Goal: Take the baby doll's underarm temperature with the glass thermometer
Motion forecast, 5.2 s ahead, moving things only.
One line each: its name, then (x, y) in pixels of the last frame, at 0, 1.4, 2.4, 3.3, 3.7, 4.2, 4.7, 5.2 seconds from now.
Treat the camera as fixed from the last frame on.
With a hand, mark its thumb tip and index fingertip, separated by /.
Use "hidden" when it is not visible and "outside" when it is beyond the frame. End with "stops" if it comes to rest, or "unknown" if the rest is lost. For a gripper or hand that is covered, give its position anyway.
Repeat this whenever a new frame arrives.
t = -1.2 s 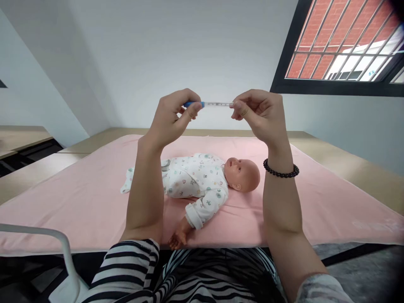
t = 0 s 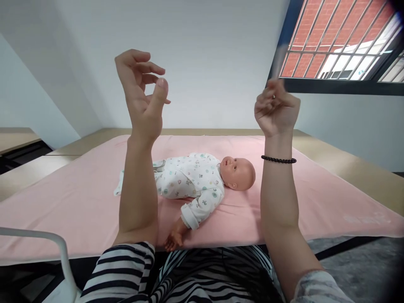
glass thermometer with blue end: (282, 51) (248, 76) (303, 59) (319, 72) (225, 107) (215, 98) (211, 88) (210, 91)
left hand: (170, 88)/(151, 60) (157, 81)/(159, 77) (173, 85)/(172, 95) (177, 91)/(179, 100) (178, 90)/(179, 99) (200, 98)/(196, 95) (192, 89)/(189, 93) (185, 85)/(182, 96)
right hand: (256, 88)/(256, 95) (257, 94)/(254, 102) (259, 89)/(257, 89) (243, 92)/(243, 97) (249, 94)/(256, 95) (235, 88)/(240, 92) (237, 87)/(241, 92) (233, 91)/(235, 92)

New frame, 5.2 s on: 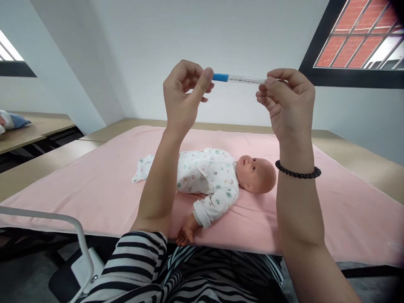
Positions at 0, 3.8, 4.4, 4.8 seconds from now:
glass thermometer with blue end: (238, 79) (237, 159) stops
left hand: (212, 70)/(206, 84) (208, 166)/(209, 162) (209, 171)/(212, 165) (208, 167)/(212, 164)

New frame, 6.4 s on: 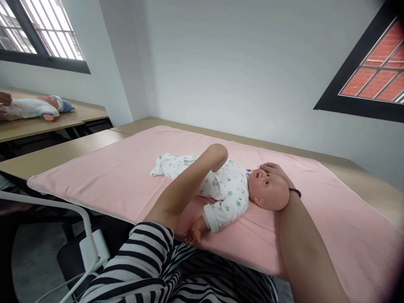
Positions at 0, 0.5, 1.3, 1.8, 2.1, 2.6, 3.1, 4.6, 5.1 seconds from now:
left hand: (209, 169)/(214, 170) (211, 169)/(218, 170) (210, 168)/(216, 164) (209, 166)/(214, 167) (216, 163)/(222, 162) (211, 173)/(215, 170) (212, 176)/(215, 170) (211, 141)/(215, 136) (228, 153)/(229, 153)

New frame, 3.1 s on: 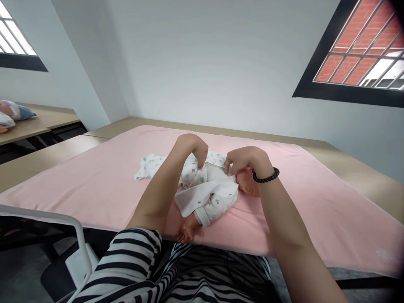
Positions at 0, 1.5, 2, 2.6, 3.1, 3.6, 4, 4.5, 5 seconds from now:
glass thermometer with blue end: (238, 162) (238, 162) (242, 158) (246, 154) (231, 155) (230, 160) hidden hidden hidden
white patterned baby onesie: (204, 181) (204, 175) stops
left hand: (199, 173)/(202, 167) (196, 137)/(200, 132) (214, 148)/(216, 148) (213, 157)/(214, 151) (214, 155)/(213, 151) (209, 156)/(209, 149) (211, 155)/(209, 151) (210, 145)/(207, 146) (210, 146)/(209, 146)
right hand: (234, 176)/(228, 175) (250, 170)/(248, 168) unknown

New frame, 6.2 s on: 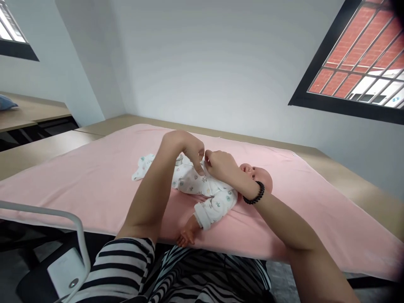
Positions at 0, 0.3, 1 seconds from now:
right hand: (207, 164)/(206, 163) (211, 174)/(220, 174) (235, 157)/(235, 158)

